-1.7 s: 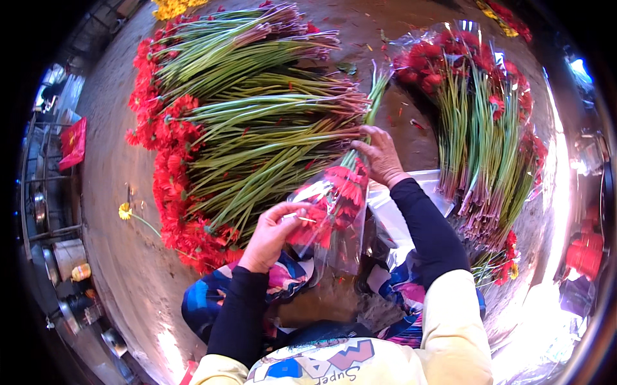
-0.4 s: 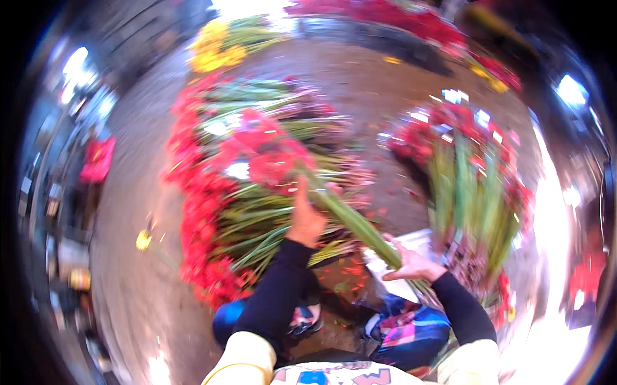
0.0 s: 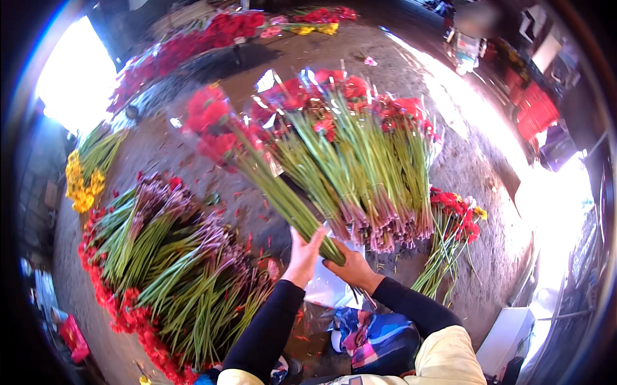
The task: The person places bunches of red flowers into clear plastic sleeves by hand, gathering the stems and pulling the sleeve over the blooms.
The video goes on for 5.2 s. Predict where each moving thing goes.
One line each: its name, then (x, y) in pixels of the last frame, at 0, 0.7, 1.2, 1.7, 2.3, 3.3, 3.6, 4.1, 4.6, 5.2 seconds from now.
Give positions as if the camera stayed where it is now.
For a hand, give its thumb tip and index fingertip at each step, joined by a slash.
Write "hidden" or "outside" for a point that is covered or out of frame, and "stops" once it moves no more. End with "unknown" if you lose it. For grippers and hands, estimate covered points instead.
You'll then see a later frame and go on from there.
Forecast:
bunch of red flowers: (177, 272) (177, 272) (177, 272) (177, 272) (177, 272) (177, 272) (177, 272) (177, 272) (180, 277) (190, 280)
clear plastic sleeve: hidden (331, 262) (326, 271) (319, 271) (277, 281) (238, 265) (249, 254) (219, 256) (242, 233) (267, 239)
left hand: (321, 227)/(309, 215) (321, 266)/(314, 255) (302, 302)/(300, 299) (288, 304)/(288, 301) (272, 282)/(280, 274) (219, 281)/(218, 281) (231, 274)/(230, 273) (204, 263)/(206, 263) (196, 272)/(181, 253) (198, 272)/(186, 260)
right hand: (328, 263)/(334, 238) (324, 260)/(324, 255) (321, 298)/(321, 290) (326, 285)/(327, 284) (281, 277)/(279, 273) (259, 247)/(264, 235) (278, 227)/(278, 222) (229, 250)/(223, 228) (249, 218)/(255, 211) (272, 220)/(277, 218)

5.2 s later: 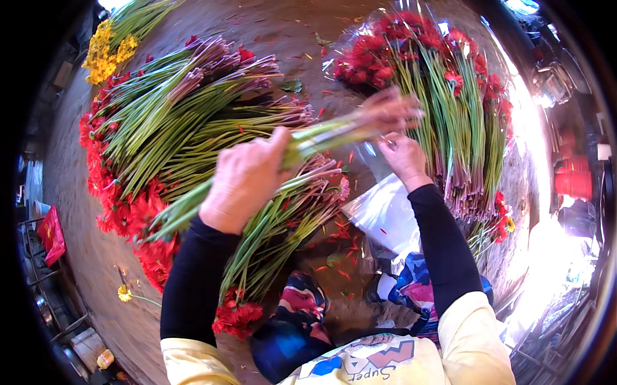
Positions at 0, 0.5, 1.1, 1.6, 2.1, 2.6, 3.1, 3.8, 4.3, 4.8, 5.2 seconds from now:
bunch of red flowers: (253, 173) (258, 233) (273, 214) (298, 165) (315, 161) (325, 159) (342, 172) (392, 185) (384, 192) (400, 198) (372, 186)
clear plastic sleeve: (371, 154) (366, 166) (374, 137) (334, 86) (266, 86) (293, 94) (336, 121) (395, 173) (386, 195) (404, 216) (361, 215)
left hand: (295, 167)/(284, 144) (327, 222)/(312, 203) (341, 181)/(323, 183) (328, 104)/(322, 119) (264, 116)/(281, 135) (290, 145)/(287, 140) (308, 187)/(305, 184) (347, 209)/(342, 205) (343, 235)/(347, 230) (352, 223)/(370, 222) (306, 219)/(323, 222)
right hand: (391, 136)/(393, 137) (387, 147)/(390, 146) (369, 163)/(369, 155) (304, 224)/(316, 184) (333, 220)/(333, 193) (337, 224)/(340, 197) (338, 211)/(335, 187) (379, 200)/(383, 188) (383, 194)/(392, 190) (396, 261)/(417, 233) (414, 210)/(424, 178)

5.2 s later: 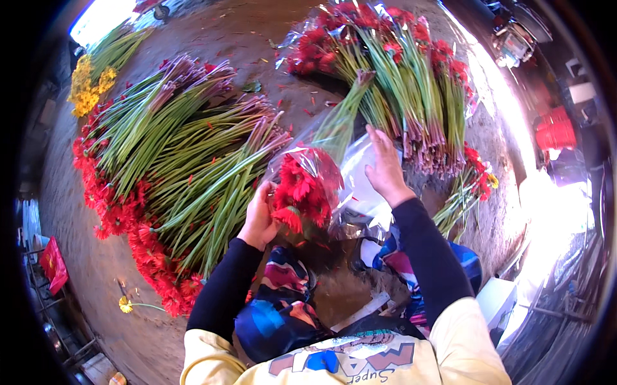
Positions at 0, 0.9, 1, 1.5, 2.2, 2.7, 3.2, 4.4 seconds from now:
bunch of red flowers: (326, 154) (288, 166) (290, 167) (275, 171) (268, 169) (283, 145) (285, 144) (298, 99)
clear plastic sleeve: (313, 173) (267, 172) (269, 173) (257, 177) (247, 166) (258, 137) (266, 137) (262, 69)
left hand: (266, 184)/(280, 184) (178, 190)/(178, 189) (198, 178)/(204, 179) (213, 178)/(202, 160) (206, 181)/(206, 180) (224, 193)/(215, 171) (238, 152)/(234, 144) (317, 110)/(323, 112)
right hand: (366, 165)/(364, 131) (329, 164)/(317, 146) (328, 164)/(317, 146) (324, 170)/(303, 142) (325, 186)/(305, 146) (333, 176)/(320, 162) (343, 180)/(337, 173) (359, 170)/(363, 126)

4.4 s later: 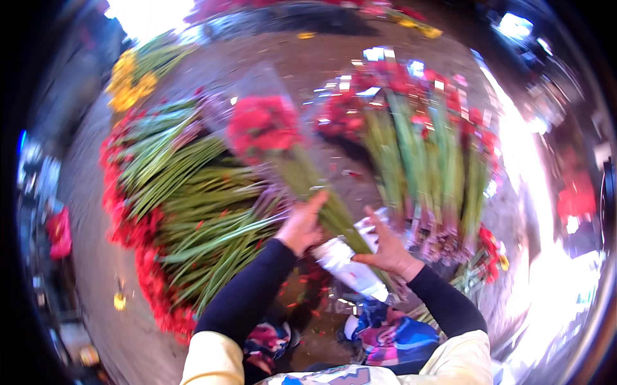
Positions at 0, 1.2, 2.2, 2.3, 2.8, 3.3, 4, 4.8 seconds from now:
bunch of red flowers: (222, 245) (222, 245) (222, 245) (222, 245) (222, 245) (222, 245) (222, 245) (237, 262)
clear plastic sleeve: hidden (364, 253) (362, 257) (364, 257) (350, 237) (310, 231) (303, 252) (339, 228)
left hand: (323, 194)/(330, 195) (326, 270)/(327, 270) (325, 274)/(327, 275) (333, 271)/(333, 270) (363, 255)/(356, 230) (280, 245)/(285, 238) (267, 251)/(271, 253) (256, 260)/(250, 241)
right hand: (355, 259)/(368, 212) (348, 274)/(353, 269) (356, 270)/(356, 270) (366, 260)/(363, 263) (348, 252)/(346, 235) (283, 262)/(292, 253) (320, 246)/(322, 252) (342, 213)/(346, 214)

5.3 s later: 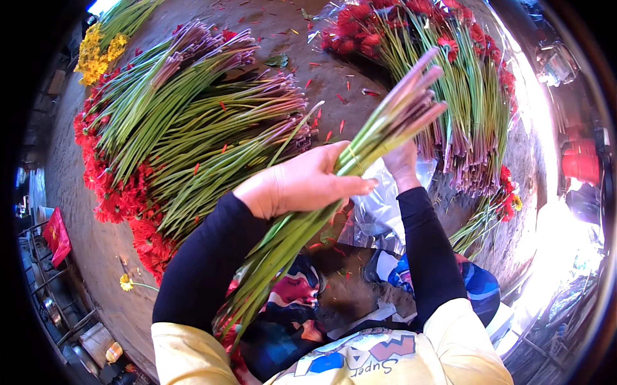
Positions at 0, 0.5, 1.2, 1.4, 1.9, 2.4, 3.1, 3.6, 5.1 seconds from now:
bunch of red flowers: (313, 207) (276, 231) (283, 229) (286, 225) (275, 213) (233, 168) (296, 127) (303, 140) (306, 153)
clear plastic sleeve: (381, 188) (368, 127) (332, 143) (337, 130) (340, 99) (247, 52) (229, 51) (257, 77) (249, 104)
left hand: (370, 190)/(366, 177) (329, 223)/(313, 201) (318, 204)/(310, 195) (324, 198)/(314, 193) (311, 171)/(304, 170) (247, 106)/(244, 113) (234, 125)/(217, 132) (273, 145)/(269, 137) (267, 155)/(245, 138)
right hand: (372, 136)/(383, 130) (361, 121)/(373, 113) (356, 141)/(362, 131) (348, 134)/(350, 124) (352, 128)/(350, 113) (256, 216)/(269, 168) (325, 182)/(323, 160) (330, 191)/(324, 173) (326, 194)/(325, 177)

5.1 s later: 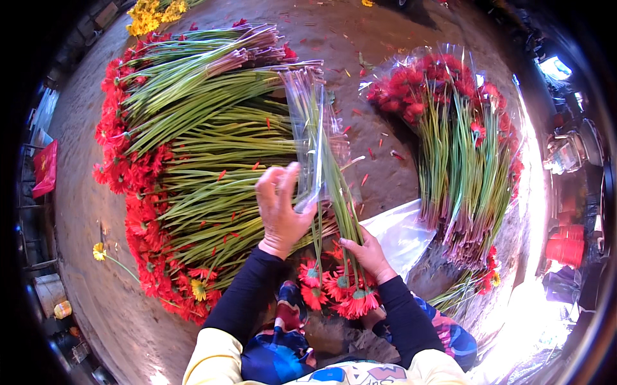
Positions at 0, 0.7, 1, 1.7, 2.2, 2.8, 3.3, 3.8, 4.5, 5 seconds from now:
bunch of red flowers: (333, 197) (364, 204) (361, 211) (362, 215) (357, 223) (347, 216) (341, 213) (344, 209) (352, 200) (346, 211)
clear plastic sleeve: (311, 140) (366, 181) (369, 185) (364, 195) (357, 213) (352, 200) (354, 196) (352, 192) (360, 183) (362, 205)
left hand: (309, 192)/(299, 171) (327, 235)/(327, 229) (341, 224)/(339, 224) (318, 244)/(318, 239) (303, 258)/(297, 263) (317, 256)/(315, 221) (317, 243)/(318, 224) (316, 238)/(318, 221) (315, 230)/(324, 218) (321, 241)/(320, 221)
right hand: (343, 241)/(344, 225) (365, 217)/(359, 211) (372, 188)/(361, 190) (385, 250)/(374, 238) (373, 247)/(369, 234) (362, 227)/(358, 215) (381, 250)/(395, 247) (395, 228)/(396, 227) (388, 221)/(392, 218) (378, 278)/(386, 285)

